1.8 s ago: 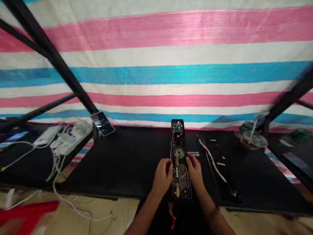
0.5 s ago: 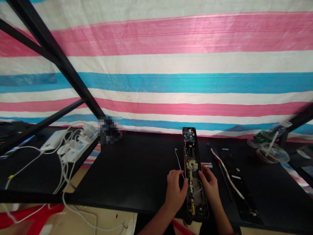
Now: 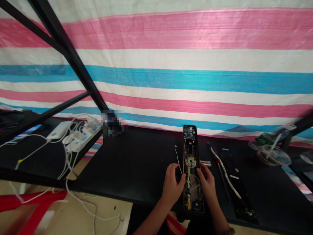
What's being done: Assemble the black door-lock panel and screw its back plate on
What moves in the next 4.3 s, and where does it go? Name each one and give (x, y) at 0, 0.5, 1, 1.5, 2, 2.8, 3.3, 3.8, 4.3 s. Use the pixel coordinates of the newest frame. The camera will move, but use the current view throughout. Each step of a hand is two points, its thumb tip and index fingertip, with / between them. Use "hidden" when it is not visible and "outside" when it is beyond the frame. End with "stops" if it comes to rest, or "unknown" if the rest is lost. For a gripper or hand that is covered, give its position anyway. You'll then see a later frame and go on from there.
left hand: (182, 174)/(180, 166) (178, 171)/(178, 164) (178, 171)/(179, 166) (177, 172)/(178, 167) (176, 171)/(177, 165) (178, 172)/(180, 167) (175, 170)/(176, 165) (177, 171)/(179, 166) (180, 172)/(183, 173)

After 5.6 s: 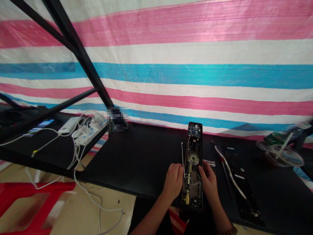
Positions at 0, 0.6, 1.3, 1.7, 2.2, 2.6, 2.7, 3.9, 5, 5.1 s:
thin white wire: (182, 155) (182, 155) (183, 154) (184, 151) (185, 151) (185, 151) (184, 150) (187, 149) stops
left hand: (182, 166)/(186, 170) (184, 168)/(186, 170) (185, 169)/(185, 164) (185, 170)/(185, 162) (185, 170)/(186, 161) (185, 170)/(186, 161) (185, 170)/(186, 162) (185, 171)/(187, 164) (187, 174)/(187, 164) (187, 174)/(187, 164)
right hand: (199, 166)/(199, 161) (198, 166)/(198, 161) (195, 167)/(198, 160) (195, 167)/(198, 159) (195, 167)/(198, 159) (195, 167)/(198, 159) (195, 167)/(198, 159) (189, 132)/(187, 132) (189, 134)/(188, 135) (190, 134)/(188, 135)

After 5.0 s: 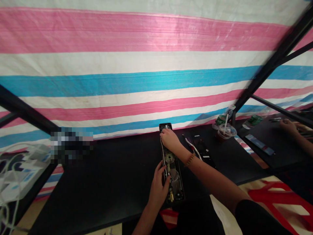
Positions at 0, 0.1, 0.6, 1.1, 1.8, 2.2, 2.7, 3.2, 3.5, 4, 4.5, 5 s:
right hand: (162, 137)/(161, 139) (162, 137)/(161, 138) (165, 137)/(162, 138) (165, 148)/(163, 149) (165, 149)/(163, 149) (166, 149)/(163, 149) (166, 148)/(164, 148) (166, 149)/(164, 150) (165, 149)/(164, 150) (165, 150)/(164, 149) (165, 149)/(164, 150) (166, 149)/(163, 145)

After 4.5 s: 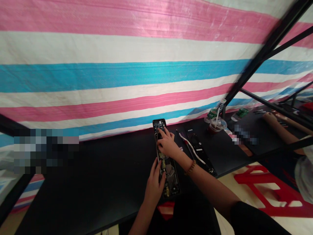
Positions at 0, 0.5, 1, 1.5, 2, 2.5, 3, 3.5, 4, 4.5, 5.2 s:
thick white cable: (193, 149) (193, 149) (193, 149) (193, 149) (193, 149) (193, 149) (193, 149) (185, 137) (170, 126) (165, 131) (163, 131)
small brass metal plate: hidden hidden hidden (155, 177) (153, 176) (159, 157) (166, 156) stops
thin white wire: (157, 148) (157, 148) (163, 145) stops
left hand: (162, 172)/(161, 161) (163, 173)/(161, 160) (163, 172)/(159, 160) (155, 179)/(154, 172) (150, 174)/(149, 170) (156, 154)/(156, 150) (165, 153)/(165, 149) (165, 155)/(163, 148) (163, 165)/(155, 156) stops
right hand: (159, 146)/(158, 147) (160, 146)/(157, 142) (164, 146)/(161, 140) (181, 157)/(179, 156) (168, 154)/(163, 150) (165, 155)/(162, 151) (174, 154)/(170, 149) (187, 135)/(186, 134) (172, 128)/(170, 127) (165, 132)/(164, 133) (165, 133)/(163, 133)

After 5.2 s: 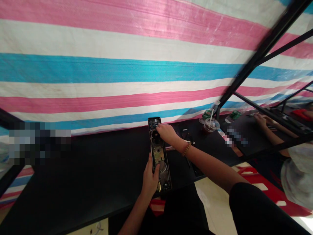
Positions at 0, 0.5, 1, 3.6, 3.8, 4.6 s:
black back plate: (189, 139) (189, 139) (201, 149) hidden (175, 170) (160, 155)
thick white cable: (158, 129) (169, 154) (170, 150) (166, 151) (150, 147) (165, 163)
left hand: (157, 164)/(150, 153) (158, 164)/(156, 156) (175, 167)/(181, 162) (159, 151)/(163, 149) (148, 150)/(151, 148) (157, 166)/(152, 156)
right hand: (159, 131)/(158, 132) (173, 154)/(169, 151) (201, 167)/(199, 158) unknown

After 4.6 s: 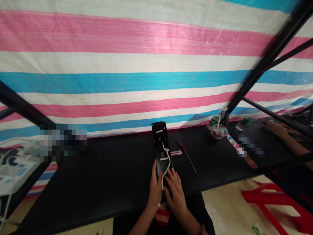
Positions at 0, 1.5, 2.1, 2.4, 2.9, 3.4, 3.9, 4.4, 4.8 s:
left hand: (161, 169)/(157, 160) (161, 171)/(157, 160) (163, 173)/(163, 163) (164, 174)/(163, 163) (163, 175)/(163, 164) (163, 174)/(163, 163) (163, 174)/(167, 167) (163, 174)/(162, 162) (162, 174)/(159, 161)
right hand: (167, 188)/(164, 177) (170, 188)/(166, 186) (169, 190)/(165, 189) (169, 188)/(165, 188) (170, 191)/(166, 187) (169, 189)/(165, 188) (168, 186)/(166, 183) stops

